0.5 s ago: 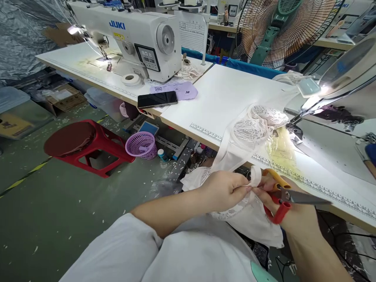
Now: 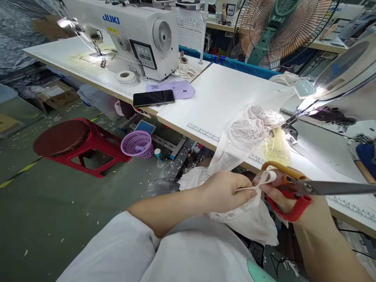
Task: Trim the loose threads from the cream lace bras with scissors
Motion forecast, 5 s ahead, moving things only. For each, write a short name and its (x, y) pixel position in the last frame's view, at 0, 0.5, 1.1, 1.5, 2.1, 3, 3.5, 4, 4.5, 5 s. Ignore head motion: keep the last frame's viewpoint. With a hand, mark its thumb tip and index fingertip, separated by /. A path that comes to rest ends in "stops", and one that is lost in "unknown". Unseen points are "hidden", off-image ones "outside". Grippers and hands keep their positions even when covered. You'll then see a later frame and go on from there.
scissors with red and orange handles: (298, 188) (297, 179) (305, 163) stops
cream lace bra: (244, 210) (245, 206) (244, 195) (231, 188) (231, 189) (242, 197) (242, 207) (242, 212) (243, 220) (245, 214)
left hand: (258, 195)/(242, 201) (251, 187)/(245, 196) (241, 173)/(228, 178) (231, 166)/(223, 170) (230, 167)/(226, 170) (228, 179)/(233, 177) (230, 183)/(226, 183) (238, 172)/(228, 170) (227, 178)/(237, 173) (239, 178)/(226, 171)
right hand: (259, 186)/(267, 187) (269, 183)/(275, 181) (266, 185)/(263, 173) (241, 191)/(238, 193) (245, 195)/(244, 199) (259, 205)/(252, 202) (261, 216)/(256, 213) (266, 215)/(260, 214) (270, 219)/(264, 220) (271, 227)/(266, 225)

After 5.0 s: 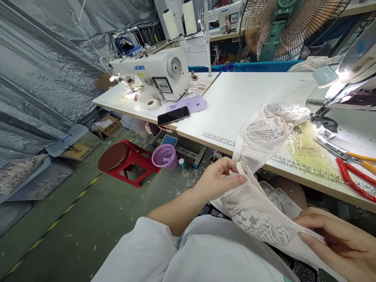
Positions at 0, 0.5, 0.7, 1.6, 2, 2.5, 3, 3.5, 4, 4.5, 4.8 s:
cream lace bra: (264, 215) (265, 215) (263, 215) (277, 223) (287, 222) (284, 216) (277, 205) (258, 189) (254, 188) (252, 187) (254, 191)
left hand: (250, 178)/(241, 174) (259, 185)/(253, 185) (260, 183)/(248, 181) (284, 194)/(282, 156) (299, 198)/(291, 159) (305, 196)/(286, 199) (287, 178)/(273, 185) (256, 162)/(242, 163) (246, 167)/(243, 168) (241, 164)/(241, 165) (231, 162)/(232, 163)
right hand: (299, 231)/(293, 229) (300, 235)/(297, 233) (299, 239)/(293, 231) (305, 229)/(296, 215) (296, 186)/(298, 190) (297, 183)/(300, 189) (287, 192)/(288, 177) (272, 191)/(269, 193) (271, 203)/(267, 209) (276, 206)/(266, 205) (299, 221)/(283, 206)

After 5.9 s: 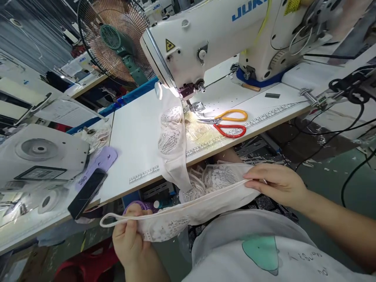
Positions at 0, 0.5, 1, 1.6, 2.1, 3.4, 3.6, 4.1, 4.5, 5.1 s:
scissors with red and orange handles: (221, 123) (221, 123) (221, 123) (221, 123) (221, 123) (221, 123) (221, 123) (224, 127) (222, 136) (216, 161)
cream lace bra: (188, 214) (215, 210) (207, 204) (197, 210) (195, 211) (210, 199) (211, 199) (209, 206) (214, 205) (216, 210)
left hand: (134, 219)/(136, 219) (184, 187)/(182, 194) (179, 187)/(179, 192) (176, 192)/(177, 196) (177, 197)/(179, 200) (178, 186)/(176, 192) (179, 185)/(175, 194) (210, 186)/(205, 195) (211, 191)/(210, 198) (218, 190)/(216, 199)
right hand: (246, 182)/(241, 182) (247, 179)/(249, 181) (224, 184)/(222, 181) (203, 197)/(205, 198) (207, 204)/(210, 207) (262, 182)/(253, 180) (264, 180)/(256, 181) (239, 132)/(242, 128) unknown

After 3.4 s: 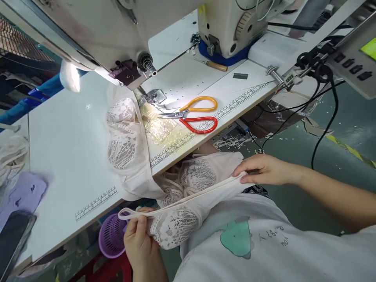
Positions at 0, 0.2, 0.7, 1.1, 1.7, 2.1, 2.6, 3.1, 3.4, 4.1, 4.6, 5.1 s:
scissors with red and orange handles: (189, 115) (189, 115) (192, 122) (190, 137) (184, 180) (215, 206) (220, 210) (218, 218) (225, 206) (214, 218) (221, 251) (226, 218)
cream lace bra: (188, 217) (189, 217) (184, 238) (192, 229) (196, 234) (185, 236) (187, 235) (185, 239) (184, 240) (183, 245) outside (189, 245)
left hand: (146, 212)/(146, 217) (146, 212)/(144, 220) (184, 209)/(180, 220) (187, 211)/(187, 220) (195, 209)/(194, 221) (186, 210)/(186, 217) (192, 208)/(189, 216) (193, 212)/(187, 218) (193, 214)/(188, 218) (163, 235)/(171, 229) (118, 278)/(144, 255) outside
right hand: (241, 182)/(231, 179) (243, 180)/(234, 179) (211, 127)/(213, 121) unknown

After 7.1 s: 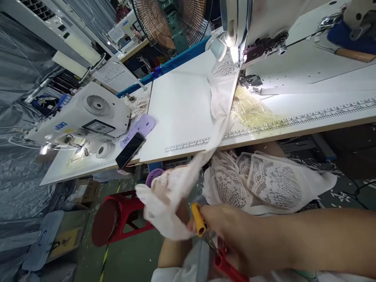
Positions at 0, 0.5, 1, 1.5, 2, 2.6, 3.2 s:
scissors with red and orange handles: (211, 247) (218, 204) (217, 225) (215, 248) (221, 171) (215, 168) (210, 164)
cream lace bra: (170, 200) (181, 193) (196, 189) (203, 209) (209, 214) (221, 199) (222, 196)
cream lace bra: hidden (206, 92) (206, 92) (214, 104) (219, 104) stops
right hand: (208, 269)/(207, 244) (219, 206)/(217, 204) unknown

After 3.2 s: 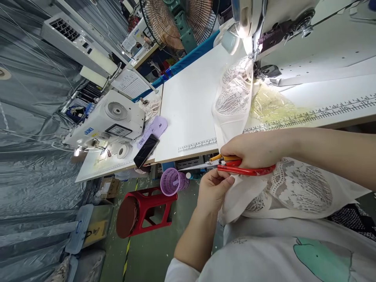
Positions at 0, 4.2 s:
scissors with red and orange handles: (224, 163) (306, 191)
cream lace bra: (240, 196) (257, 200)
left hand: (236, 178)/(229, 181) (228, 184)/(232, 186)
right hand: (240, 167)/(239, 164) (286, 194)/(306, 198)

